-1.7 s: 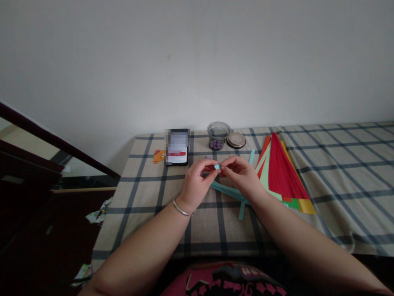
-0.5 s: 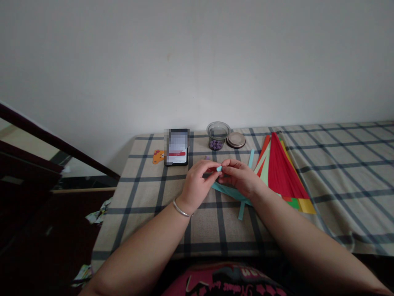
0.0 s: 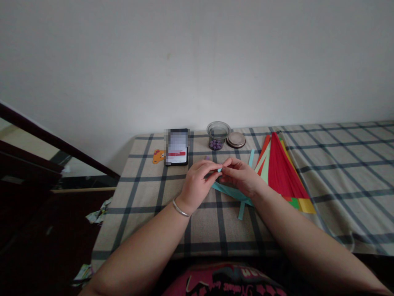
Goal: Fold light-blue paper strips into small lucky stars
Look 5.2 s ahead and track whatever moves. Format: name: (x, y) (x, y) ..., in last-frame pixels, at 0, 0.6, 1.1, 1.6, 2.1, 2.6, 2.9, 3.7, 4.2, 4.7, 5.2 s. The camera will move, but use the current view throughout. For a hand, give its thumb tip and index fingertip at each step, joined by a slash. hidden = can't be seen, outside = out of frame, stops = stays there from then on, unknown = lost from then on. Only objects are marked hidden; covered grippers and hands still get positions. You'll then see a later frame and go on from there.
left hand: (219, 172)/(222, 169) (218, 170)/(222, 167) (218, 168)/(216, 164) (218, 168)/(218, 168) (218, 168)/(217, 167) (218, 168)/(218, 167) (217, 169)/(218, 167) (218, 168)/(217, 166) (218, 168)/(218, 167) stops

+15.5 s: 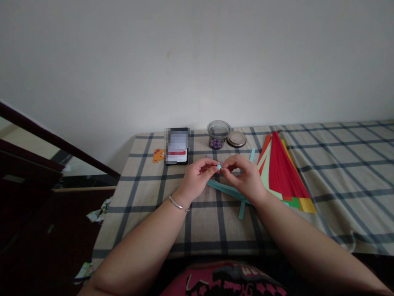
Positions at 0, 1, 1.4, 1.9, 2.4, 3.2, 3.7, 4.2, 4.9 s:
light-blue paper star: (219, 167) (217, 165) (218, 166) (219, 167) (217, 168) (219, 165) (218, 168) (228, 153) (225, 130)
left hand: (220, 167)/(219, 165) (215, 165)/(218, 162) (215, 165)/(219, 161) (214, 170)/(217, 167) (212, 171)/(216, 167) (212, 167)/(215, 166) (212, 169)/(214, 170) (204, 161)/(205, 156) (226, 191)/(223, 178)
right hand: (224, 169)/(223, 170) (223, 167)/(221, 168) (221, 170)/(222, 167) (219, 170)/(222, 168) (220, 170)/(220, 170) (221, 169)/(220, 167) (221, 170)/(220, 169) (227, 155)/(228, 156) (225, 132)/(226, 133)

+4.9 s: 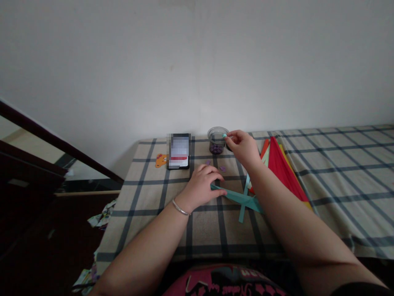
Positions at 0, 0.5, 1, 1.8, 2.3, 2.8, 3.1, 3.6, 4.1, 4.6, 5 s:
light-blue paper star: (225, 136) (221, 143) (216, 151) stops
light-blue paper strip: hidden hidden (233, 192) (235, 185) (235, 183) (232, 167) (227, 168) (216, 172) (203, 200) (207, 199) (209, 197)
left hand: (227, 195)/(223, 182) (222, 194)/(221, 187) (219, 193)/(216, 183) (213, 178)/(213, 173) (216, 180)/(213, 176) (215, 177)/(213, 177) (213, 170)/(213, 168) (205, 159)/(202, 162) (215, 168)/(207, 164) (221, 181)/(216, 174) (221, 179)/(220, 173)
right hand: (225, 138)/(226, 138) (226, 144)/(226, 140) (220, 173)/(219, 176) (218, 177)/(218, 180) (222, 172)/(220, 174) (228, 164)/(228, 166) (223, 166)/(224, 169) (218, 175)/(218, 178) (222, 166)/(219, 168) (223, 168)/(225, 175) (226, 163)/(229, 171)

